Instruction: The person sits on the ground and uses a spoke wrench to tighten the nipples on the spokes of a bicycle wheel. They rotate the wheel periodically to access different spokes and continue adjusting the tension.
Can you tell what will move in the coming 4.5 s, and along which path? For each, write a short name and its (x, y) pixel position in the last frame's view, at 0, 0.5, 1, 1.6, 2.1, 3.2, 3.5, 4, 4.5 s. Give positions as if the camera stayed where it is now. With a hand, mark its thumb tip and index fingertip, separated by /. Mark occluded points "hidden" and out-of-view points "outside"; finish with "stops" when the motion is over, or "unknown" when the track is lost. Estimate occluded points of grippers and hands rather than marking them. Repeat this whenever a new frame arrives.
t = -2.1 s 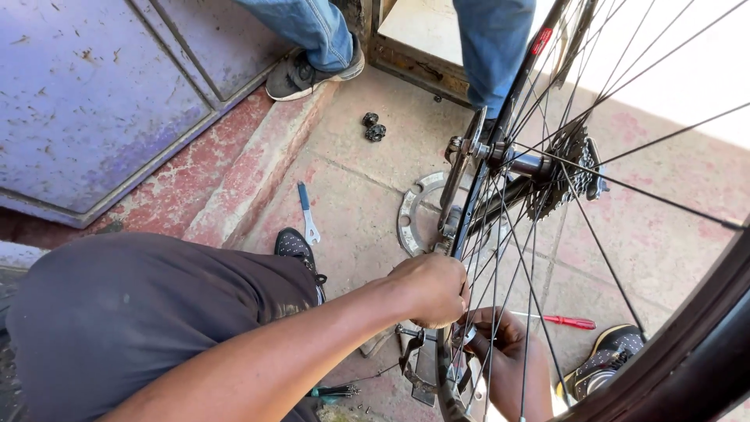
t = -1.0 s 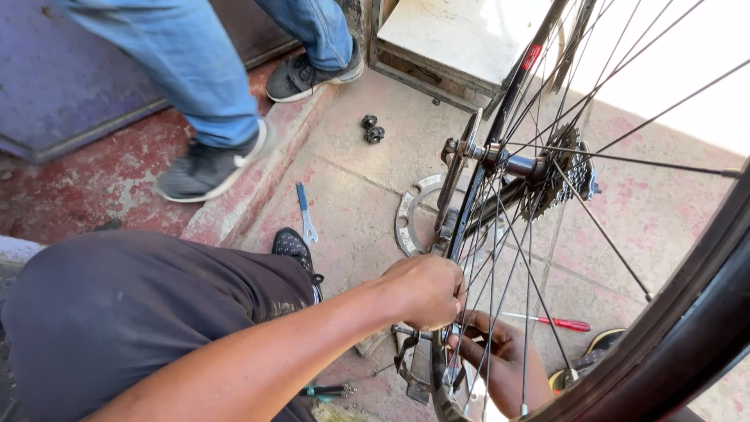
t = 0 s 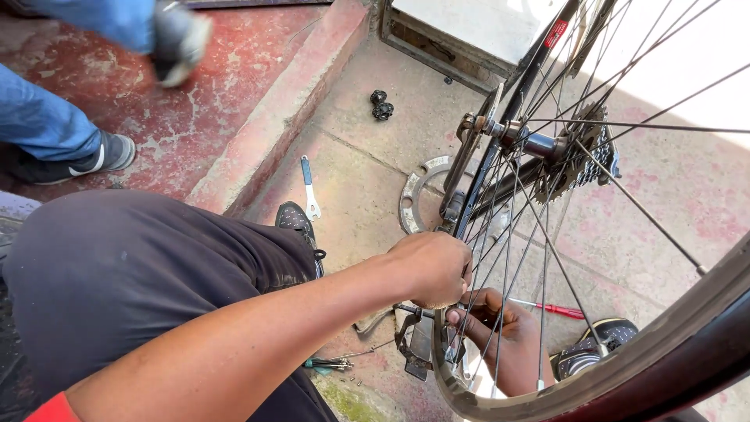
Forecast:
left hand: (449, 290)/(452, 292) (452, 295)/(453, 290) (451, 296)/(452, 290) (450, 296)/(446, 295) (449, 310)/(441, 306) (460, 283)/(454, 279) (473, 259)/(468, 268) (467, 262)/(466, 272) (467, 261)/(464, 270)
right hand: (452, 319)/(454, 310) (449, 322)/(453, 309) (451, 324)/(453, 310) (461, 323)/(457, 307) (458, 323)/(462, 309) (464, 316)/(461, 301) (461, 313)/(462, 308) (458, 304)/(453, 306) (454, 303)/(450, 303)

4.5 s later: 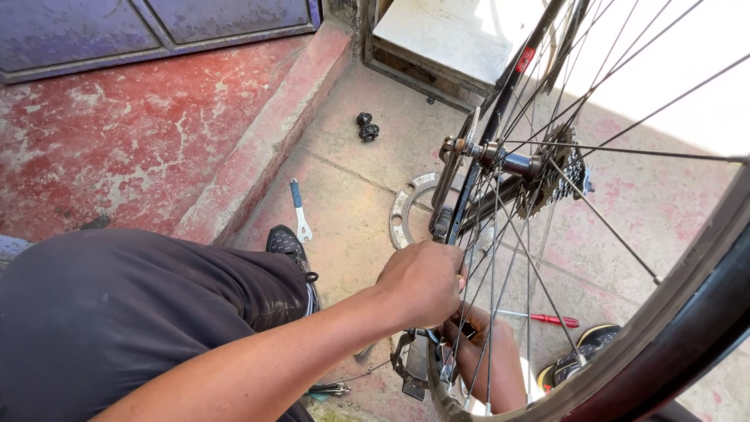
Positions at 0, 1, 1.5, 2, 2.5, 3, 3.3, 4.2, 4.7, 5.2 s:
small metal spoke wrench: hidden (495, 324) (484, 327) (483, 327) (483, 331) (482, 334) (478, 333) stops
left hand: (452, 282)/(449, 290) (459, 240)/(477, 250) (461, 243)/(463, 254) (471, 233)/(496, 229) (491, 224)/(546, 156) (473, 228)/(499, 244) (466, 246)/(487, 262) (484, 257)/(462, 243) (496, 243)/(471, 257) (489, 252)/(473, 287)
right hand: (444, 323)/(440, 323) (493, 323)/(498, 313) (489, 332)/(488, 316) (485, 332)/(484, 317) (486, 340)/(486, 322) (482, 344)/(484, 324) (478, 342)/(479, 325) stops

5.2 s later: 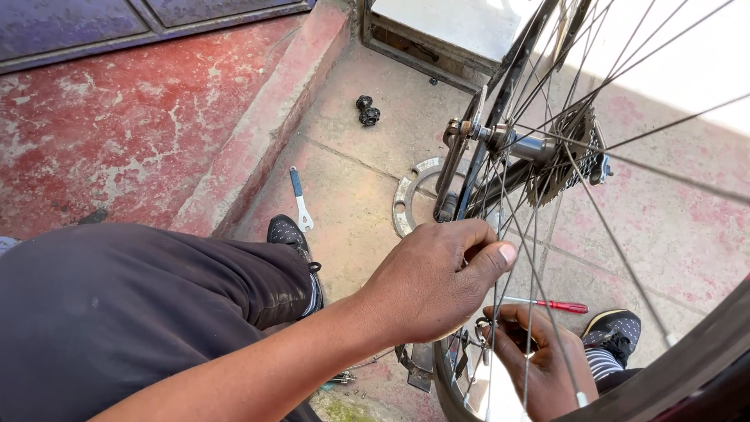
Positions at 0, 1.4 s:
left hand: (503, 247)/(484, 284) (478, 238)/(478, 263)

